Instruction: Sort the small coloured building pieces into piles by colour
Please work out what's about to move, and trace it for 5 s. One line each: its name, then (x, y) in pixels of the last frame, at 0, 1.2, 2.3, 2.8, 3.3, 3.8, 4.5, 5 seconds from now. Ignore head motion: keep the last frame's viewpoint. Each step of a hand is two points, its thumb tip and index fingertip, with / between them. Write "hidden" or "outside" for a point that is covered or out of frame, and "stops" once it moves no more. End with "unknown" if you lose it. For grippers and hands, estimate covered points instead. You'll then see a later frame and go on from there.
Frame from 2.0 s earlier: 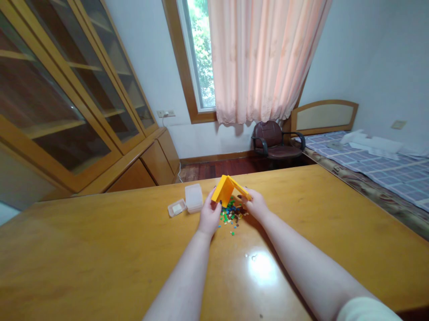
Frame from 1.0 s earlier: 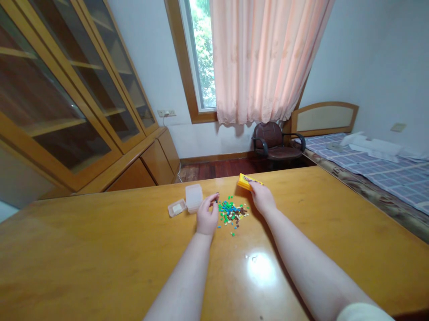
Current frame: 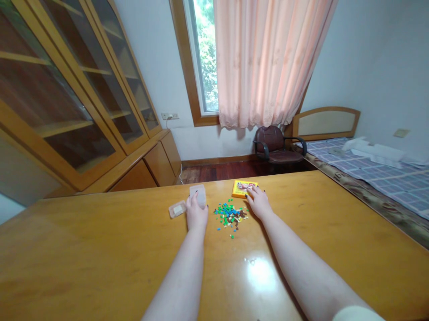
yellow building-set box: (244, 189) (233, 193) stops
clear plastic tray with white label: (178, 209) (178, 209) (178, 209) (178, 209) (185, 190) (231, 175) stops
clear plastic tray: (198, 194) (231, 181) hidden (231, 181) stops
clear plastic tray: (198, 198) (231, 185) hidden (230, 185) stops
clear plastic tray: (199, 202) (230, 189) hidden (230, 190) stops
left hand: (205, 205)/(197, 192) (225, 197)/(230, 180) unknown
right hand: (247, 196)/(246, 190) (242, 193)/(243, 184) (242, 194)/(240, 187) (241, 195)/(240, 187) (242, 194)/(240, 187) (241, 195)/(242, 184) (244, 194)/(242, 185) (240, 203)/(239, 204)

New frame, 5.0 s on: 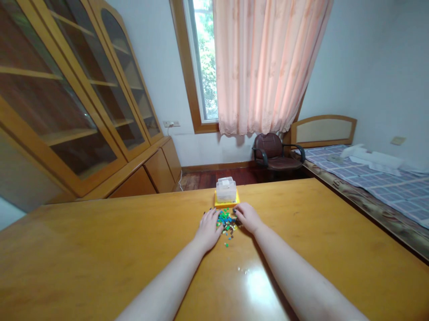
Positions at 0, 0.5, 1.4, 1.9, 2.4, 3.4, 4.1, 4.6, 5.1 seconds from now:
left hand: (222, 226)/(221, 213) (227, 233)/(223, 214) (234, 233)/(231, 214) (235, 246)/(230, 218) (232, 225)/(233, 214) (227, 222)/(229, 221) (227, 222)/(227, 211) (228, 223)/(225, 214) (230, 222)/(231, 211)
right hand: (236, 211)/(234, 212) (230, 223)/(225, 215) (229, 219)/(227, 211) (229, 223)/(229, 213) (227, 216)/(226, 212) (232, 214)/(231, 211) (240, 213)/(237, 211) (237, 214)/(234, 212) unknown

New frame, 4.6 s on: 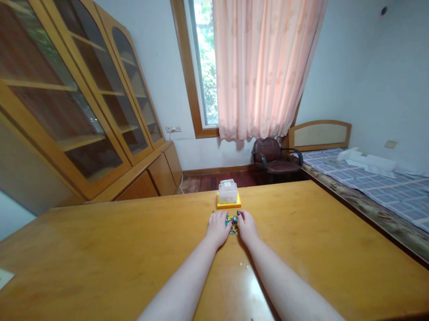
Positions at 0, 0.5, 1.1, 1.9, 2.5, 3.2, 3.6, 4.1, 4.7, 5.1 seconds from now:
pile of small coloured building pieces: (233, 224) (234, 224) (236, 224) (230, 233) (222, 231) (218, 230) (217, 234) (220, 235) (226, 231) (231, 229)
left hand: (230, 223)/(228, 214) (232, 222)/(233, 212) (233, 224)/(233, 223) (223, 217)/(226, 218) (215, 222)/(215, 215) (196, 217)/(204, 211) (200, 216)/(207, 213) (205, 214)/(211, 214) (216, 218)/(217, 213) (226, 226)/(225, 214)

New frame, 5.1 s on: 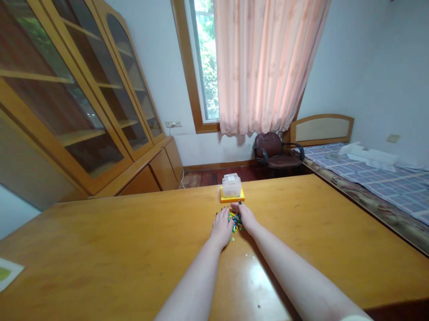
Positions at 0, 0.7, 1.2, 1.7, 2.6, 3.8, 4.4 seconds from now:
left hand: (230, 219)/(228, 208) (238, 221)/(237, 216) (232, 209)/(232, 216) (210, 210)/(213, 217) (227, 225)/(229, 216) (222, 248)/(216, 222) (228, 222)/(224, 208)
right hand: (238, 203)/(233, 205) (252, 202)/(246, 204) (255, 202)/(249, 204) (251, 203)/(247, 205) (243, 207)/(241, 207) (235, 214)/(235, 207) (241, 242)/(241, 213)

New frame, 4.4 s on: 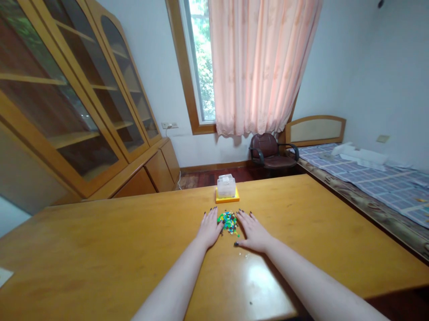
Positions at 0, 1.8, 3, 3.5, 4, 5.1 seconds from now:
yellow building-set box: (227, 197) (227, 197) (227, 197) (227, 197) (227, 197) (242, 195)
clear plastic tray with white label: (226, 180) (224, 181) (196, 199) (193, 203) (171, 220) (202, 200)
clear plastic tray: (226, 185) (224, 186) (197, 204) (195, 207) (174, 224) (204, 203)
clear plastic tray: (226, 189) (224, 189) (198, 205) (194, 208) (172, 227) (201, 203)
clear plastic tray: (226, 193) (225, 194) (199, 211) (197, 214) (200, 211) (223, 201)
left hand: (223, 221)/(219, 208) (216, 199)/(215, 194) (196, 214)/(192, 208) (184, 211)/(184, 204) (164, 225)/(161, 220) (208, 208)/(199, 196)

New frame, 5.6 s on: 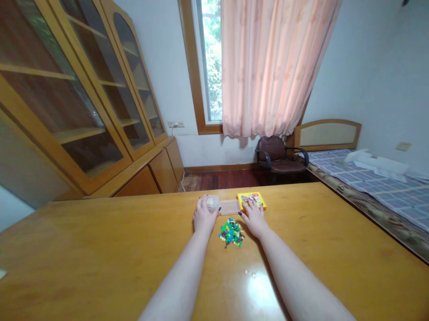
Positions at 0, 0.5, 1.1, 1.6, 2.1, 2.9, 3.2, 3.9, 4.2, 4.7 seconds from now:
yellow building-set box: (251, 202) (251, 201) (251, 201) (251, 201) (258, 206) stops
clear plastic tray with white label: (211, 202) (209, 202) (165, 216) (160, 223) (160, 223) (160, 223) (160, 223) (160, 223) (160, 223) hidden
clear plastic tray: (212, 205) (212, 202) (212, 202) (211, 201) (188, 212) (185, 214) (187, 211) stops
clear plastic tray: (212, 209) (213, 207) (213, 207) (213, 207) (213, 207) (213, 207) (213, 207) (212, 200) stops
clear plastic tray: (229, 207) (229, 207) (229, 207) (229, 207) (229, 207) (231, 201) (232, 201) stops
left hand: (215, 209)/(207, 197) (216, 207)/(206, 194) (173, 217)/(167, 210) (212, 204)/(208, 193) (188, 217)/(187, 206) (210, 216)/(203, 203) (196, 217)/(187, 209) (215, 216)/(211, 204) (214, 215)/(210, 203) (179, 216)/(171, 209)
right hand: (241, 212)/(242, 204) (242, 212)/(242, 205) (242, 211)/(242, 205) (243, 213)/(243, 205) (241, 214)/(247, 207) (233, 210)/(236, 199) (251, 209)/(254, 200) (231, 213)/(232, 202) (233, 214)/(235, 202) (254, 209)/(255, 199)

